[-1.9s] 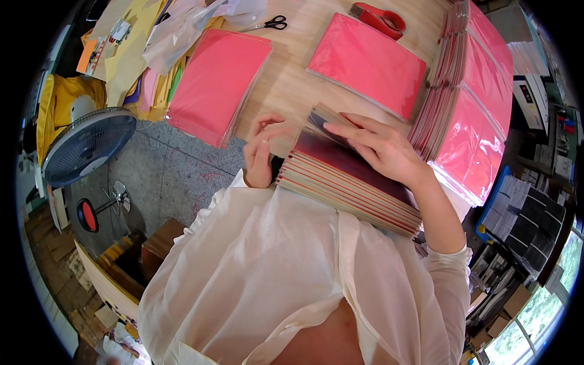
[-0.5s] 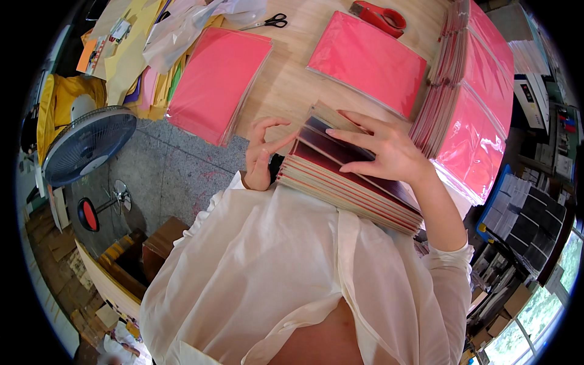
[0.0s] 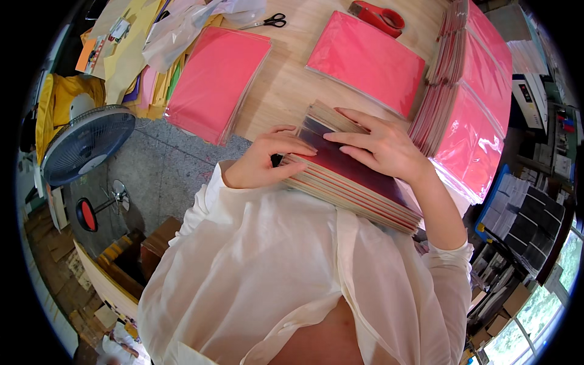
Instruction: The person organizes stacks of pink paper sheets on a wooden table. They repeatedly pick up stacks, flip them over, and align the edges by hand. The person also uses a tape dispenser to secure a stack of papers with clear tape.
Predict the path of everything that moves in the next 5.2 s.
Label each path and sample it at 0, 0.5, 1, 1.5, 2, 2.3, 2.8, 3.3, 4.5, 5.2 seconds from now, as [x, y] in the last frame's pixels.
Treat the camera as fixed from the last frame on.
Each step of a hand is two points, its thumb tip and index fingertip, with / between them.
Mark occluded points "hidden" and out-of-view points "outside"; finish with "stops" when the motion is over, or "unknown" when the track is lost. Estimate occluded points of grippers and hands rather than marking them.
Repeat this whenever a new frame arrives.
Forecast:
left hand: [303, 162]/[310, 157] [302, 162]/[307, 156] [308, 149]/[309, 144] [294, 158]/[298, 155] [290, 153]/[294, 149] [282, 154]/[287, 148] [274, 159]/[288, 156] [319, 120]/[317, 86] [298, 118]/[296, 99] [287, 97]/[295, 104]
right hand: [347, 148]/[332, 135] [342, 166]/[328, 141] [342, 167]/[325, 140] [343, 166]/[331, 132] [343, 167]/[330, 133] [342, 168]/[330, 133] [343, 167]/[329, 133] [350, 161]/[353, 109] [385, 155]/[388, 138] [398, 166]/[396, 147]

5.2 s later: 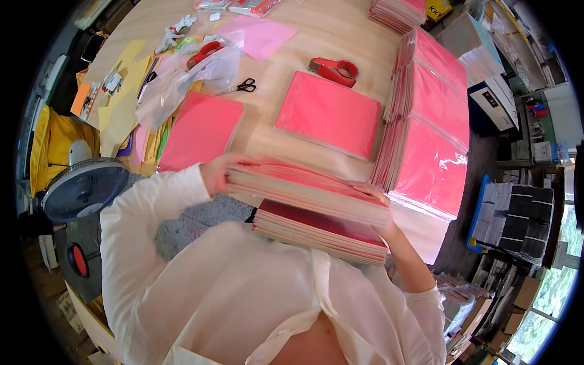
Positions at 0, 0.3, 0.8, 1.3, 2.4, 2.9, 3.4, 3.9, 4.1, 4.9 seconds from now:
stack of wrapped pink paper packs: [308, 190] [312, 137] [310, 145] [310, 142] [344, 113] [322, 118] stops
stack of wrapped pink paper packs: [319, 229] [319, 229] [319, 229] [319, 229] [319, 229] [316, 220] stops
left hand: [255, 158]/[263, 163] [243, 140]/[250, 115] [256, 154]/[258, 133] [266, 150]/[260, 128] [313, 107]/[309, 95] [251, 163]/[256, 169] [241, 200]/[265, 201] [242, 195]/[257, 202] [245, 195]/[262, 194] [241, 201]/[261, 201]
right hand: [360, 202]/[356, 186] [413, 148]/[401, 138] [349, 176]/[350, 164] [344, 167]/[349, 156] [371, 130]/[392, 127] [317, 218]/[308, 198] [304, 220]/[297, 196] [302, 220]/[296, 200] [303, 219]/[296, 198] [298, 219]/[289, 191]

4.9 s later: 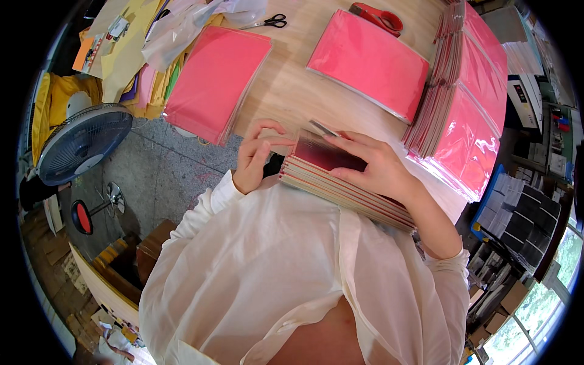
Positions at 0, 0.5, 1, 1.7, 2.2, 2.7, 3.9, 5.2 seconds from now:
stack of wrapped pink paper packs: [347, 178] [346, 179] [347, 176] [348, 176] [347, 173] [347, 171] [348, 168] [347, 164]
left hand: [269, 143]/[291, 146] [266, 144]/[285, 151] [282, 147]/[297, 145] [294, 146]/[295, 141] [260, 160]/[281, 152] [273, 146]/[299, 131] [266, 184]/[285, 161] [270, 171]/[289, 148]

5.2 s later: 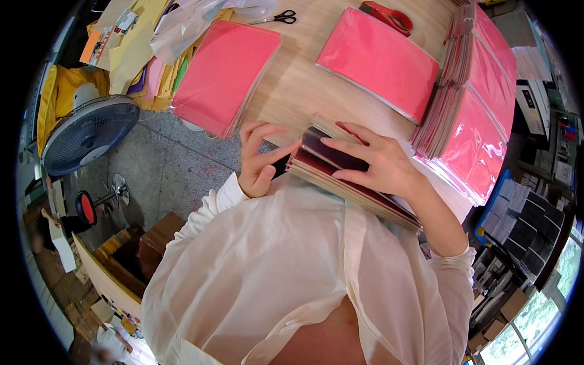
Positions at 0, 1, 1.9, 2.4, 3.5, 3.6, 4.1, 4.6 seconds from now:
stack of wrapped pink paper packs: [354, 162] [354, 158] [352, 157] [352, 158] [371, 161] [370, 157] [367, 151] [364, 154]
left hand: [277, 166]/[297, 143] [277, 164]/[295, 138] [276, 173]/[293, 149] [290, 166]/[300, 160] [325, 147]/[328, 126] [323, 144]/[326, 123] [298, 92]/[297, 94] [306, 108]/[318, 112]
right hand: [342, 163]/[329, 142] [347, 161]/[324, 144] [342, 166]/[324, 150] [338, 179]/[322, 151] [398, 191]/[416, 172] [400, 186]/[414, 173] [400, 178]/[411, 166] [416, 192]/[425, 180]

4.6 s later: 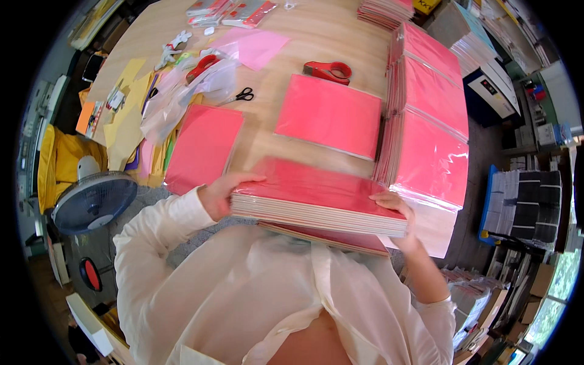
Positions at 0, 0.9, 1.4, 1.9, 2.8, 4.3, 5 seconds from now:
stack of wrapped pink paper packs: [318, 199] [330, 108] stops
thin stack of pink paper packs with blue backing: [324, 239] [324, 239] [324, 239] [318, 226] [309, 224] [257, 178] [208, 157]
left hand: [264, 173]/[276, 174] [294, 104]/[295, 98] [274, 136]/[280, 116] [253, 220]/[261, 212] [272, 219]/[270, 198] [212, 200]/[202, 187] [204, 206]/[198, 190]
right hand: [375, 218]/[379, 205] [371, 136]/[365, 131] [377, 137]/[369, 133] [329, 186]/[323, 174] [297, 213]/[290, 198] [309, 174]/[305, 165] [227, 118]/[220, 106]

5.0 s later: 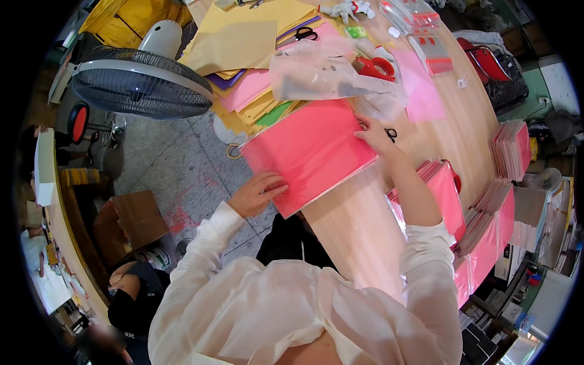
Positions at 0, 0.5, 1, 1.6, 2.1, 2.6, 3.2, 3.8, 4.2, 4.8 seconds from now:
stack of wrapped pink paper packs: [307, 151] [306, 155] [302, 184] [363, 289] [379, 286] [377, 295] [374, 301] [388, 307] [378, 305] [376, 306]
left hand: [270, 198]/[281, 182] [277, 170]/[274, 165] [247, 186]/[253, 184] [363, 242]/[356, 248] [381, 232]/[382, 242] [369, 247]/[375, 246] [377, 255]/[374, 269] [372, 256]/[370, 264] [350, 257]/[352, 262] [349, 257]/[353, 263]
right hand: [354, 133]/[352, 114] [333, 131]/[354, 134] [336, 178]/[341, 173] [389, 303]/[377, 305] [409, 308]/[401, 293] [404, 321]/[398, 305] [403, 323]/[392, 307] [404, 307]/[404, 286] [381, 294]/[377, 274] [373, 298]/[374, 276]

